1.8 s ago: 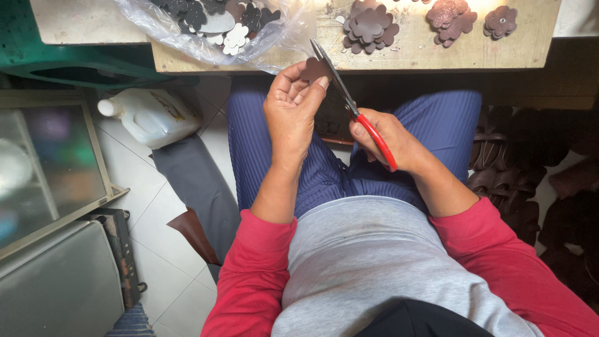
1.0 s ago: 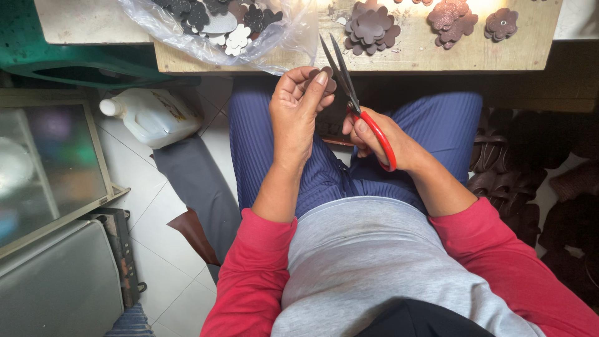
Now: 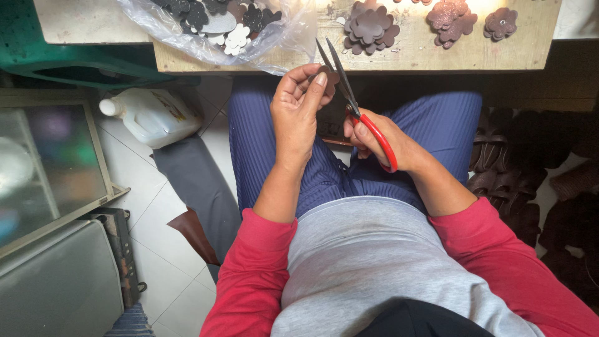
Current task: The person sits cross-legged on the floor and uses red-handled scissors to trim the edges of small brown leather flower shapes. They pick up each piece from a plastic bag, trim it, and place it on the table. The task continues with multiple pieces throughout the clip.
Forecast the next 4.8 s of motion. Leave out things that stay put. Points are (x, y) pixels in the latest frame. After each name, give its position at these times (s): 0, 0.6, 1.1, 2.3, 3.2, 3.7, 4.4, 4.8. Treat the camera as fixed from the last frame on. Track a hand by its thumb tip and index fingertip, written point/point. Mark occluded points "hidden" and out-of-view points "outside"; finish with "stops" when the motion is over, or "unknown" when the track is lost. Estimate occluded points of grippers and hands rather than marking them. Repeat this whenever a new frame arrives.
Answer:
brown leather flower: (327, 80) (317, 78) (319, 81) (324, 79) (292, 71) stops
left hand: (322, 79)/(318, 68) (325, 86)/(308, 59) (327, 90)/(310, 63) (320, 81)/(317, 71) (302, 74)/(291, 54) (304, 76)/(294, 58) (298, 74)/(293, 59) (295, 72)/(293, 60)
right hand: (358, 125)/(349, 134) (353, 129)/(355, 137) (354, 127)/(353, 136) (357, 123)/(346, 132) (352, 135)/(361, 144) stops

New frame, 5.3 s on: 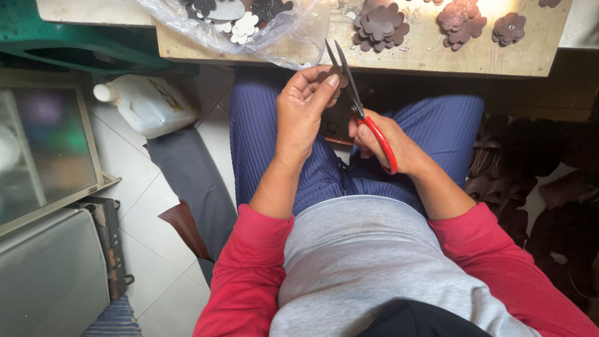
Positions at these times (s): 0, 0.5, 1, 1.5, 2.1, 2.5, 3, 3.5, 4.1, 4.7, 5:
brown leather flower: (335, 78) (343, 81) (345, 83) (348, 85) (348, 85) (346, 84) (337, 83) (338, 88) (337, 88) (326, 92) (324, 92)
left hand: (334, 80)/(333, 71) (342, 81)/(340, 74) (345, 84)/(344, 79) (347, 87)/(347, 82) (346, 85)/(346, 82) (345, 86)/(345, 81) (331, 81)/(333, 76) (337, 85)/(336, 79) (336, 85)/(336, 79) (327, 88)/(326, 83) (324, 85)/(324, 82)

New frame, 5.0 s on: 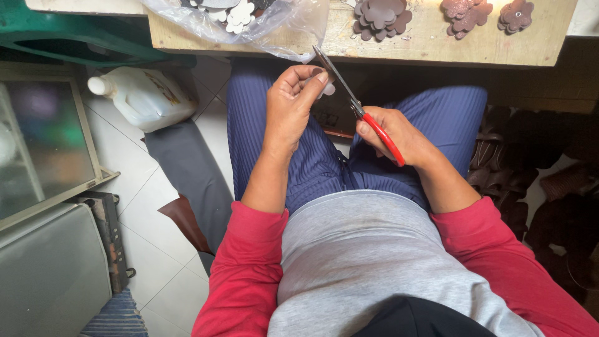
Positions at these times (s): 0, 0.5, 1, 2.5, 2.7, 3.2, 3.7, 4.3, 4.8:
red-handled scissors: (359, 109) (361, 106) (363, 105) (371, 93) (371, 92) (407, 55) (359, 104) (379, 109) (390, 108)
brown leather flower: (323, 83) (323, 74) (330, 76) (331, 77) (335, 77) (346, 94) (340, 75) (351, 79) (361, 76)
left hand: (323, 76)/(323, 73) (333, 77)/(324, 64) (338, 77)/(330, 66) (301, 65)/(326, 60) (331, 74)/(331, 63) (339, 89)/(341, 86) (334, 68)/(333, 54) (350, 69)/(343, 54) (358, 68)/(352, 49)
right hand: (357, 123)/(359, 134) (357, 122)/(360, 129) (360, 120)/(357, 125) (370, 107)/(363, 119) (370, 105)/(363, 118) (370, 79)/(381, 74) (365, 126)/(343, 128) (374, 136)/(372, 135) (389, 133)/(380, 134)

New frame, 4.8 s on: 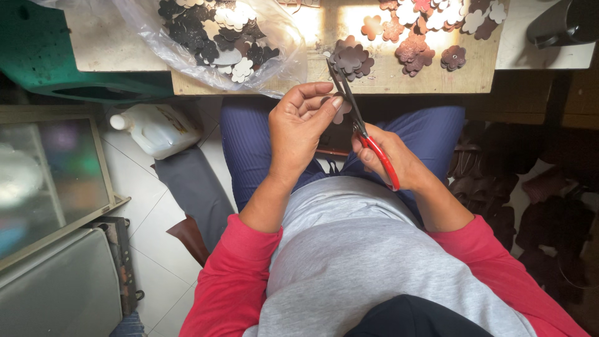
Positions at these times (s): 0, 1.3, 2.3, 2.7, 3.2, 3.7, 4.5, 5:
red-handled scissors: (362, 131) (379, 107) (406, 70) (392, 74) (382, 75) (390, 74) (397, 38) (401, 35)
brown leather flower: (338, 108) (337, 106) (353, 110) (347, 114) (340, 115) (347, 111) hidden hidden
left hand: (335, 102)/(330, 88) (335, 97)/(335, 84) (322, 92)/(322, 88) (336, 110)/(337, 95) (316, 104)/(325, 97) (325, 114)/(325, 103) (231, 29)/(206, 10) outside
right hand: (361, 151)/(358, 152) (361, 130)/(368, 135) (362, 112)/(385, 95) (353, 117)/(373, 100) (346, 117)/(365, 103) (356, 111)/(373, 100) (364, 66)/(381, 59) (366, 65)/(384, 58)

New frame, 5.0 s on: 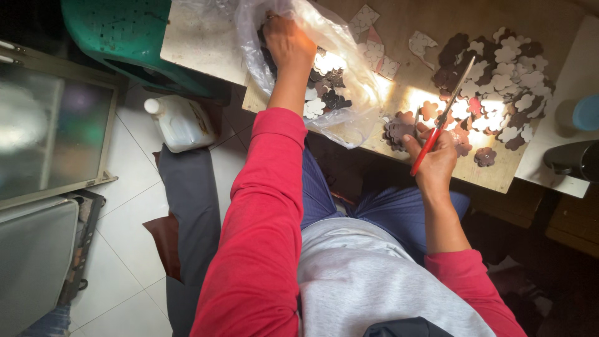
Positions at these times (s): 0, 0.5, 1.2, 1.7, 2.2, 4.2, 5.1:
red-handled scissors: (442, 122) (436, 131) (436, 130) (435, 131) (435, 131) (432, 137) (428, 136)
black leather flower: hidden hidden (305, 76) (289, 79) (299, 42) hidden hidden
left hand: (304, 15)/outside (301, 12)/(290, 6) (307, 80)/(301, 75) (281, 86)/(290, 56) (313, 49)/(298, 33) unknown
right hand: (405, 135)/(422, 135) (403, 146)/(418, 147) (401, 148)/(416, 149) (403, 148)/(416, 148) (403, 148)/(415, 148) (402, 153)/(415, 154) (399, 152)/(411, 154)

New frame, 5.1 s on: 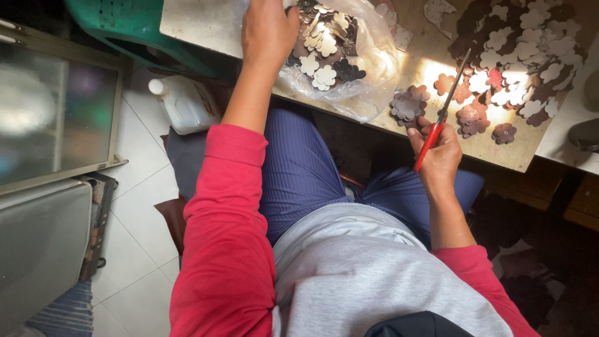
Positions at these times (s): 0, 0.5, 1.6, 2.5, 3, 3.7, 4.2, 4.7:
brown leather flower: hidden hidden hidden hidden hidden hidden (305, 58) (315, 45)
left hand: (301, 8)/outside (290, 20)/(289, 1) (301, 26)/(281, 4) (286, 12)/(286, 10) (278, 26)/(273, 8) (307, 53)/(294, 52) (305, 66)/(298, 53) (307, 51)/(305, 57)

